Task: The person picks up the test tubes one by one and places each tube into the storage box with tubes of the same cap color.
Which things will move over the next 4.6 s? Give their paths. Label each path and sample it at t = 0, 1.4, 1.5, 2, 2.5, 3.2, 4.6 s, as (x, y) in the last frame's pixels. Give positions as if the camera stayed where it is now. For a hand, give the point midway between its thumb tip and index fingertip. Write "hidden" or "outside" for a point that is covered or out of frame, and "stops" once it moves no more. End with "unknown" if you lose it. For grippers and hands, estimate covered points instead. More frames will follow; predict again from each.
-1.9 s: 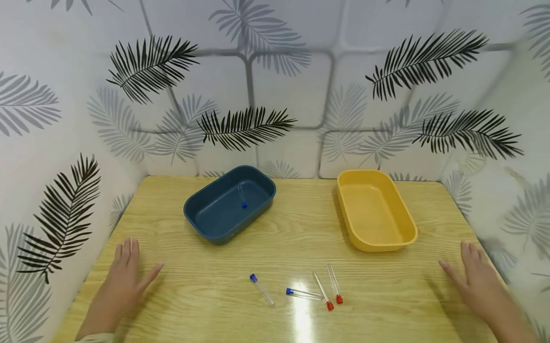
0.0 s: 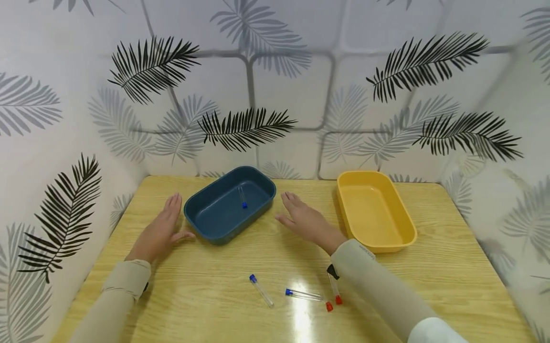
dark blue storage box: (230, 205) (230, 208) (230, 208) (231, 211) (234, 214) (237, 217) (246, 219)
left hand: (197, 214) (200, 222) (200, 222) (201, 227) (203, 232) (213, 239) (225, 248)

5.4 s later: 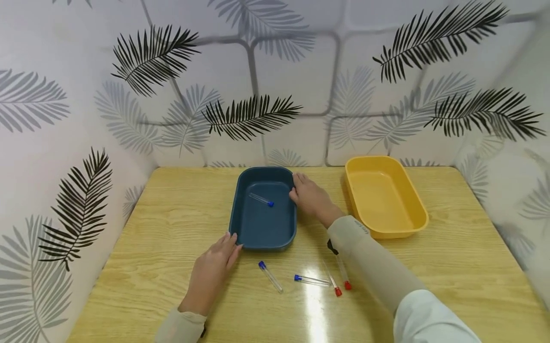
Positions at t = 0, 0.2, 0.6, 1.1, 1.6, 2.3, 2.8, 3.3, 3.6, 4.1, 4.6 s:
yellow storage box: (385, 196) (385, 196) (385, 196) (385, 196) (381, 196) (377, 197) (371, 200) (360, 200) (354, 201) (346, 202) (344, 202)
left hand: (243, 237) (240, 234) (260, 227) (324, 223) (368, 231) (364, 236) (354, 236) (343, 234) (335, 237) (326, 236) (326, 235)
right hand: (293, 181) (294, 179) (317, 171) (387, 172) (402, 193) (398, 199) (392, 201) (381, 202) (373, 203) (366, 204) (366, 202)

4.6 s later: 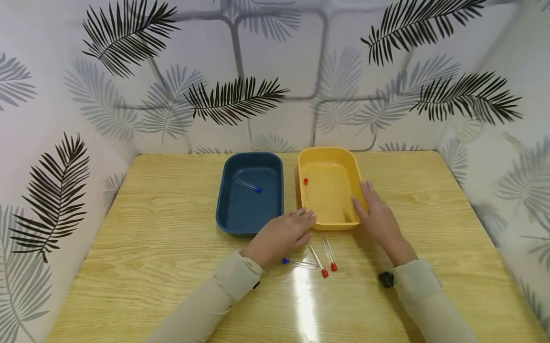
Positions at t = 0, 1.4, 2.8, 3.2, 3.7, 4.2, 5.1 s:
red-capped test tube: (330, 253) (331, 255) (349, 262) (350, 256) (362, 214) (357, 187) (339, 187)
left hand: (313, 221) (316, 201) (317, 201) unknown
right hand: (353, 188) (327, 244) (343, 254) (347, 249) (355, 212) (350, 186) (333, 187)

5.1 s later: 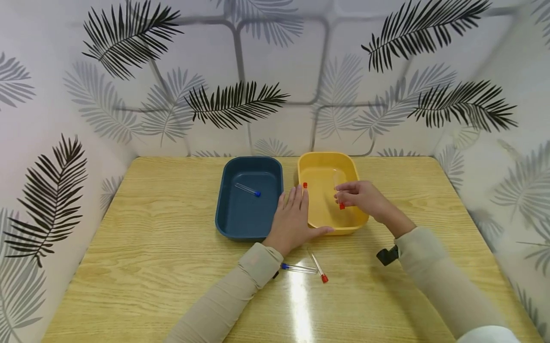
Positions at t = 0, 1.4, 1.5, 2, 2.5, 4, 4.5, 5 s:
red-capped test tube: (339, 191) (323, 214) stops
right hand: (333, 191) (320, 212) (320, 211) (319, 211) (319, 210) (357, 201) (372, 227) (353, 241)

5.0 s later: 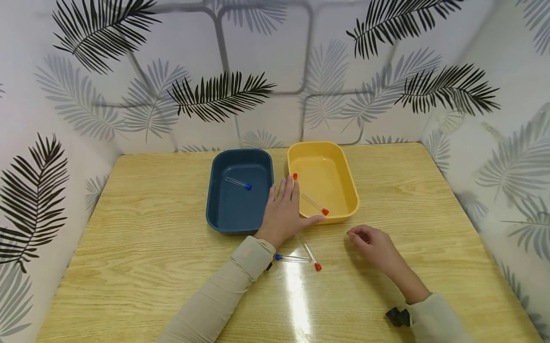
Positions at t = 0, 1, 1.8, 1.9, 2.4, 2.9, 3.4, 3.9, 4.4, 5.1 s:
red-capped test tube: (311, 255) (311, 255) (311, 254) (311, 254) (312, 254) (313, 253) (328, 253) (354, 226) (355, 194) (340, 171)
right hand: (344, 230) (312, 244) stops

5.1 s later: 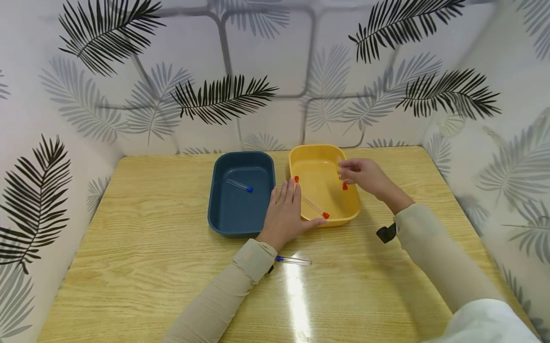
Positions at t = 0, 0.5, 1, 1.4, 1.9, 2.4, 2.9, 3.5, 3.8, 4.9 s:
red-capped test tube: (342, 173) (333, 170) (325, 173) (322, 176) (321, 178) (317, 183) (332, 175) stops
right hand: (335, 169) (327, 167) (318, 170) (317, 174) (317, 174) (315, 173) (322, 178) (335, 193) (333, 194) (295, 195)

